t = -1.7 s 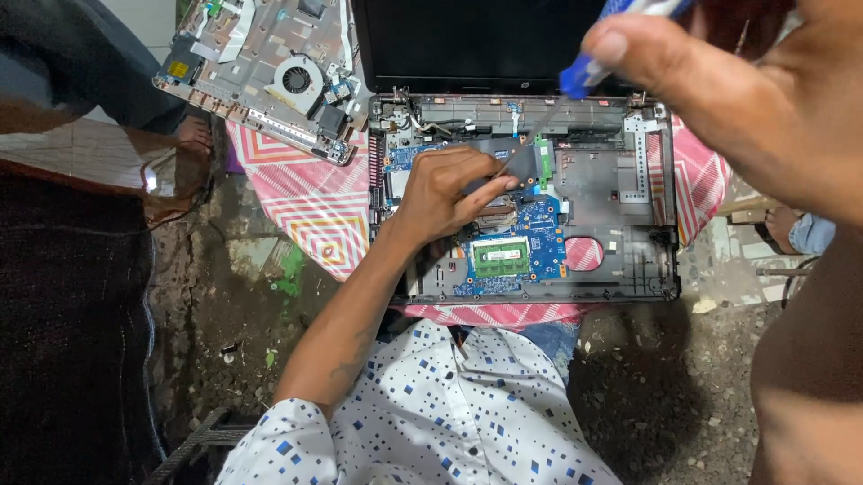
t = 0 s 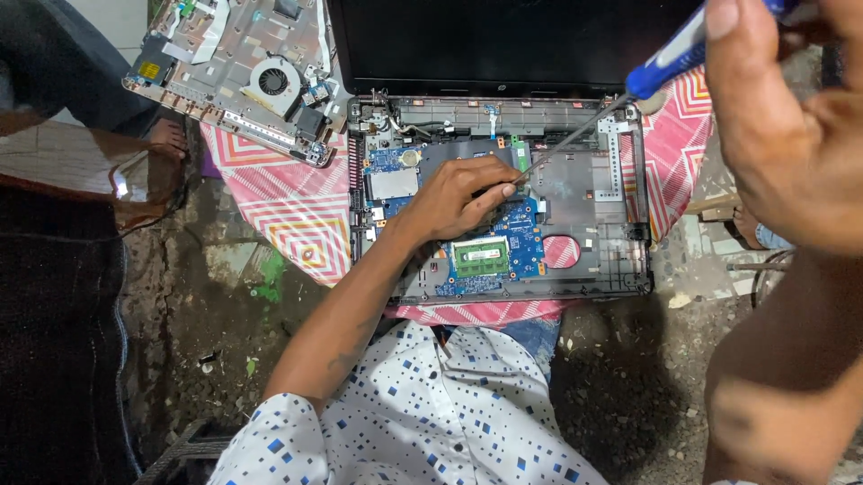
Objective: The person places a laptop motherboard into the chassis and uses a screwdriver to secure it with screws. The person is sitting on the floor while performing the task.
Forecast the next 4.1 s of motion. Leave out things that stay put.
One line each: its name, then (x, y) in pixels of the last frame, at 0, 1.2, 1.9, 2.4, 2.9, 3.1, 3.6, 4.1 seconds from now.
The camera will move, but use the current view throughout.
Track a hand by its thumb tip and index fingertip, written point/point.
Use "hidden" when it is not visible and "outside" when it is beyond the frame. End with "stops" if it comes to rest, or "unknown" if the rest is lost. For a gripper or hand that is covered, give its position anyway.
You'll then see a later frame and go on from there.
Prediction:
blue and white screwdriver: (642, 84) hidden (642, 108) (632, 101) (625, 98) (617, 96) (624, 96) (627, 89)
left hand: (507, 187)/(523, 177) (514, 188)/(524, 183) (517, 192)/(522, 185) (516, 193)/(520, 186) (519, 197)/(504, 185) (510, 191)/(521, 179) (520, 203)/(513, 181) (518, 201)/(515, 186)

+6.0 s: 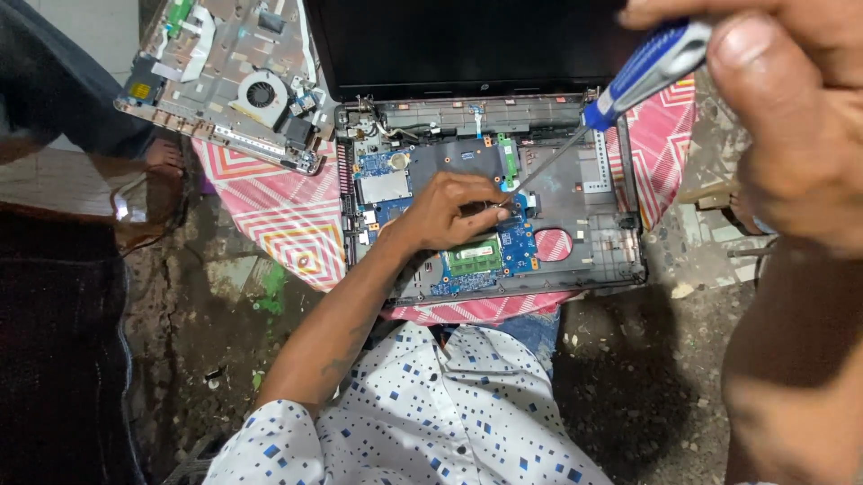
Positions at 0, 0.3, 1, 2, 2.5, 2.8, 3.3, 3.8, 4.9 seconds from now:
blue and white screwdriver: (599, 115) (600, 116) (603, 118) (611, 110) (633, 118) (618, 109) (618, 127) (609, 139) (628, 127)
left hand: (502, 208)/(506, 204) (504, 212)/(515, 199) (508, 212)/(513, 206) (506, 214)/(510, 204) (507, 214)/(511, 202) (500, 200)/(513, 201) (504, 205)/(506, 207) (424, 212)/(417, 188) (391, 246)/(379, 224)

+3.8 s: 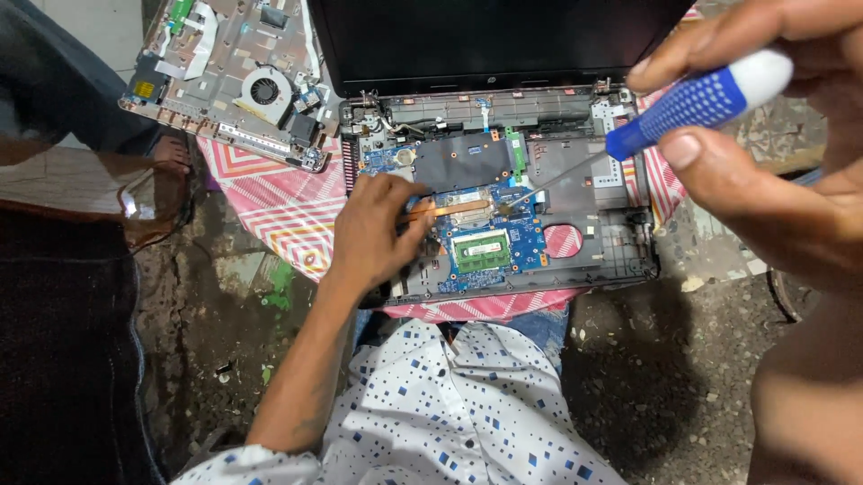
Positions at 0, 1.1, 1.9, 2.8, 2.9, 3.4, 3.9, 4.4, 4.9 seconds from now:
blue and white screwdriver: (623, 143) (642, 129) (654, 132) (660, 152) (654, 146) (612, 142) (547, 157) (544, 148) (556, 128)
left hand: (432, 214)/(425, 189) (399, 249)/(387, 226) (396, 243)/(387, 218) (398, 243)/(387, 217) (397, 243)/(386, 217) (409, 238)/(404, 212) (460, 226)/(464, 206) stops
right hand: (680, 120)/(696, 43) (756, 114)/(719, 43) (731, 80)/(705, 76) (717, 104)/(712, 113) (718, 102)/(703, 112) (735, 120)/(746, 30) (590, 114)/(617, 32) (586, 111)/(610, 30) (589, 73)/(644, 4)

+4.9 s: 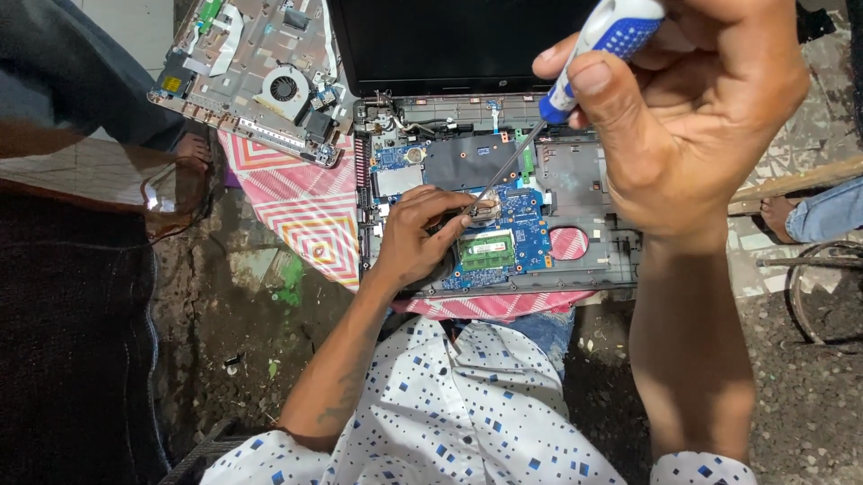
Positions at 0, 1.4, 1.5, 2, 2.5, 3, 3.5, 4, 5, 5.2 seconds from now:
blue and white screwdriver: (554, 108) (543, 112) (535, 115) (538, 133) (528, 126) (507, 135) (528, 117) (519, 120) (532, 111) (525, 120)
left hand: (469, 219)/(475, 203) (463, 214)/(474, 197) (461, 213)/(473, 198) (430, 191)/(438, 180) (435, 192)/(443, 184) (447, 204)/(459, 191) (460, 216)/(473, 201) (465, 215)/(475, 200) (469, 190)/(480, 139) (504, 134)/(536, 74)
right hand: (585, 53)/outside (543, 56)/(619, 16) (538, 65)/(607, 13) (587, 99)/(621, 20) (598, 102)/(613, 37) (589, 78)/(578, 30) (595, 77)/(607, 7) (590, 85)/(615, 21) (604, 60)/outside (616, 51)/outside

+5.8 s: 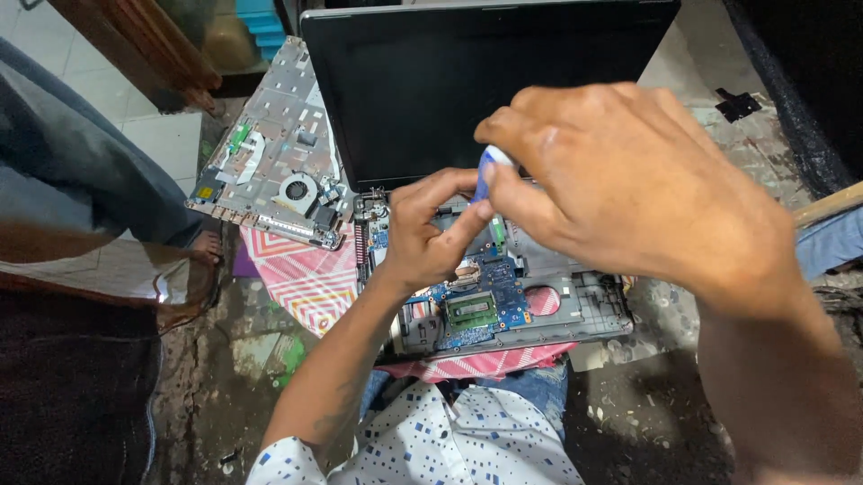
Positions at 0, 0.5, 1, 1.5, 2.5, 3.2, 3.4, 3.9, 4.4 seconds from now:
blue and white screwdriver: (483, 193) (470, 206) (487, 219) (481, 221) (465, 224) (466, 234) (477, 230) (470, 221) (463, 235)
left hand: (493, 204)/(492, 185) (495, 205)/(458, 218) (512, 219)/(490, 203) (507, 223)/(491, 210) (493, 234)/(499, 221) (497, 239)/(501, 232) (506, 240)/(490, 234) (490, 234)/(493, 225) (482, 243)/(482, 230)
right hand: (483, 177)/(518, 160) (457, 207)/(511, 141) (469, 210)/(539, 175) (514, 231)/(508, 207) (468, 236)/(483, 178) (488, 241)/(481, 223) (451, 204)/(533, 170) (480, 221)/(481, 200) (486, 247)/(457, 199)

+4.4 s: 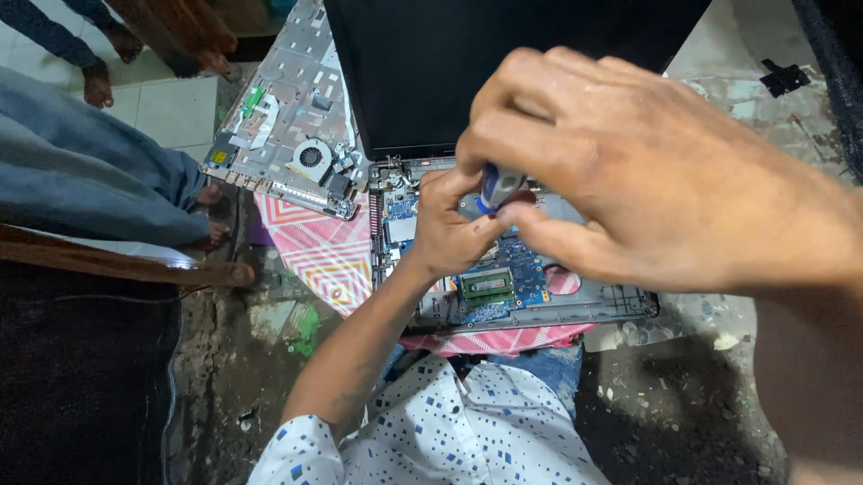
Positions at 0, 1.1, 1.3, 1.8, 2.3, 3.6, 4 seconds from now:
blue and white screwdriver: (488, 202) (509, 172) (509, 176) (506, 176) (512, 180) (606, 149) (578, 230)
left hand: (507, 211)/(507, 199) (491, 228)/(485, 228) (466, 241)/(456, 214) (420, 304)/(413, 249) (412, 286)/(407, 256) (412, 276)/(407, 257) (412, 285)/(410, 261)
right hand: (515, 215)/(485, 160) (471, 148)/(545, 94) (510, 142)/(525, 118) (491, 154)/(498, 92) (511, 171)/(501, 113) (600, 102)/(614, 54) (517, 236)/(503, 227)

